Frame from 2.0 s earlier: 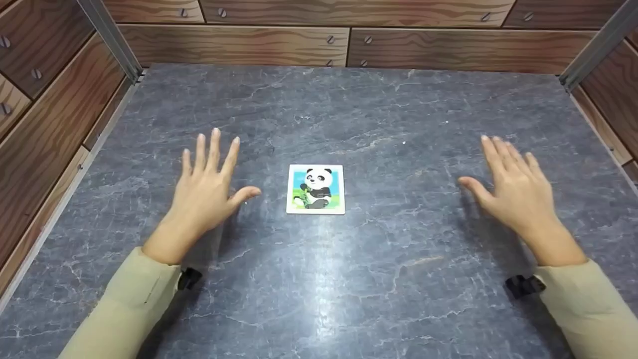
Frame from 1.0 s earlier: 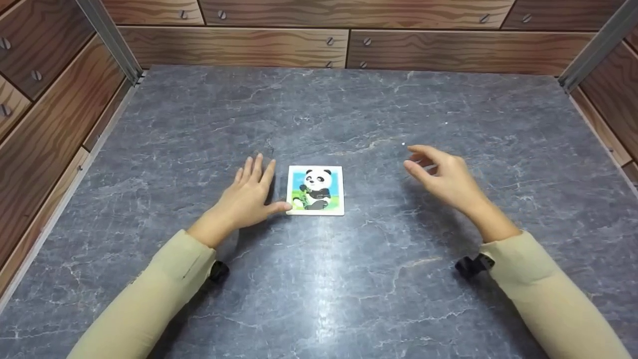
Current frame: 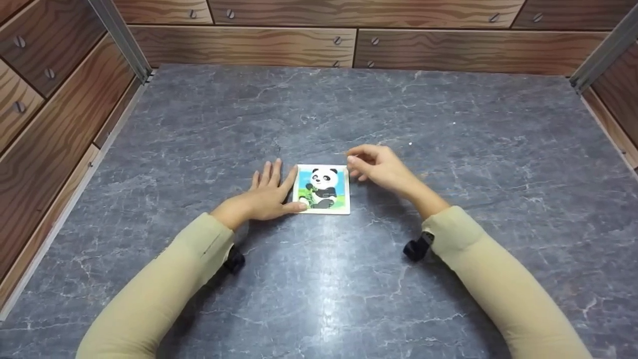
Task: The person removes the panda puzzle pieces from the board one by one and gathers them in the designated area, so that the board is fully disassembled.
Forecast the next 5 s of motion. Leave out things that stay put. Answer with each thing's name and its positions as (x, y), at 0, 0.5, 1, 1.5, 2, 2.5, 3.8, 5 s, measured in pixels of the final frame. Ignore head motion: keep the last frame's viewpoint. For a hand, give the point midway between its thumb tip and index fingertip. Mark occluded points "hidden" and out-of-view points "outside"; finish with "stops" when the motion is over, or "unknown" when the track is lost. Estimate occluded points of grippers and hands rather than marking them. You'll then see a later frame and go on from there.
right hand: (355, 164) (331, 165) (319, 168) (317, 172) (317, 174) (318, 175) (319, 172) (323, 174)

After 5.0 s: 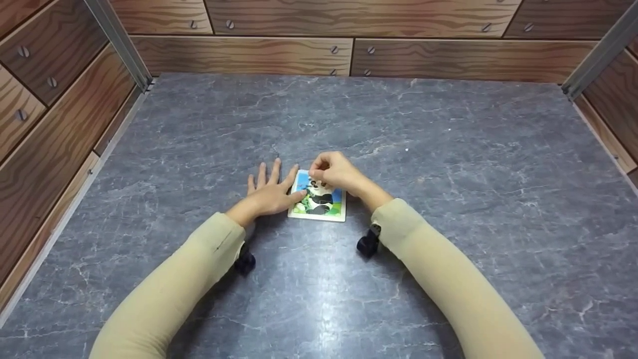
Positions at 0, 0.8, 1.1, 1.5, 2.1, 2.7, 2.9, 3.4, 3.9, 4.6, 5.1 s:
blue sky corner puzzle piece: (304, 181) (323, 165) (340, 165) (367, 165) (385, 166) stops
right hand: (321, 179) (339, 170) (356, 169) (380, 168) (397, 168) (397, 167) (397, 167) (397, 164) (380, 165) (351, 174) (335, 177)

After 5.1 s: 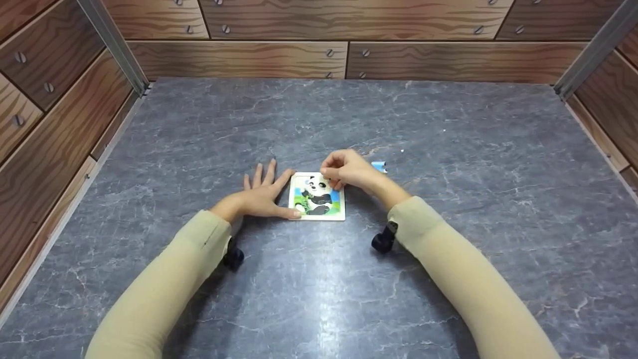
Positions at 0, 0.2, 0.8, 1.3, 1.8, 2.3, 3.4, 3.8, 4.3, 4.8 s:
panda face puzzle piece: (316, 183) (316, 183) (316, 183) (316, 183) (316, 183) (316, 182) (317, 181) (320, 178) (338, 172) (368, 165)
right hand: (331, 178) (330, 178) (327, 181) (326, 182) (326, 181) (327, 179) (329, 182) (333, 178) (350, 174) (379, 168)

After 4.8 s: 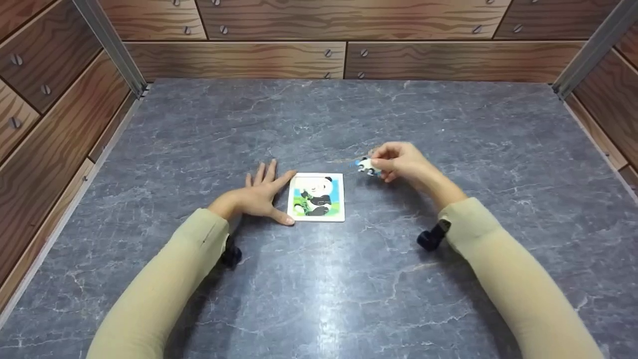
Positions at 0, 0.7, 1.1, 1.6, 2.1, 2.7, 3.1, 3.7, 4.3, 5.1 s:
panda face puzzle piece: (367, 166) (407, 162) (413, 166) stops
right hand: (378, 168) (416, 163) (423, 168) (421, 168) (416, 165) (394, 173) (377, 181) (353, 181) (344, 181) (339, 182)

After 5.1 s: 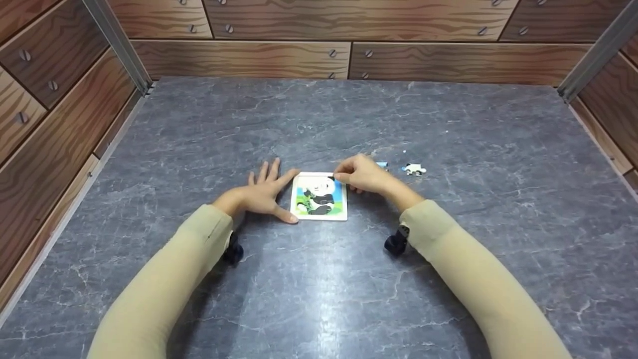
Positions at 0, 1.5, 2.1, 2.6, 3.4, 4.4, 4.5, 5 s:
panda ear and sky corner puzzle piece: (335, 184) (335, 182) (336, 182) (343, 182) (372, 185) (443, 178) (446, 178) (451, 174)
right hand: (342, 182) (343, 181) (344, 181) (352, 180) (380, 183) (450, 177) (453, 176) (456, 171)

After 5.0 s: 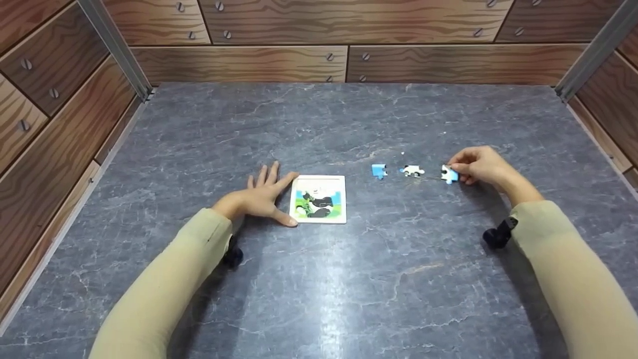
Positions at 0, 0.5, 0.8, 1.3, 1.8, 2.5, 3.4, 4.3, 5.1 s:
right hand: (454, 172) (459, 169) (454, 169) (439, 182) (417, 191) (378, 194) (336, 194) (317, 190) (314, 196)

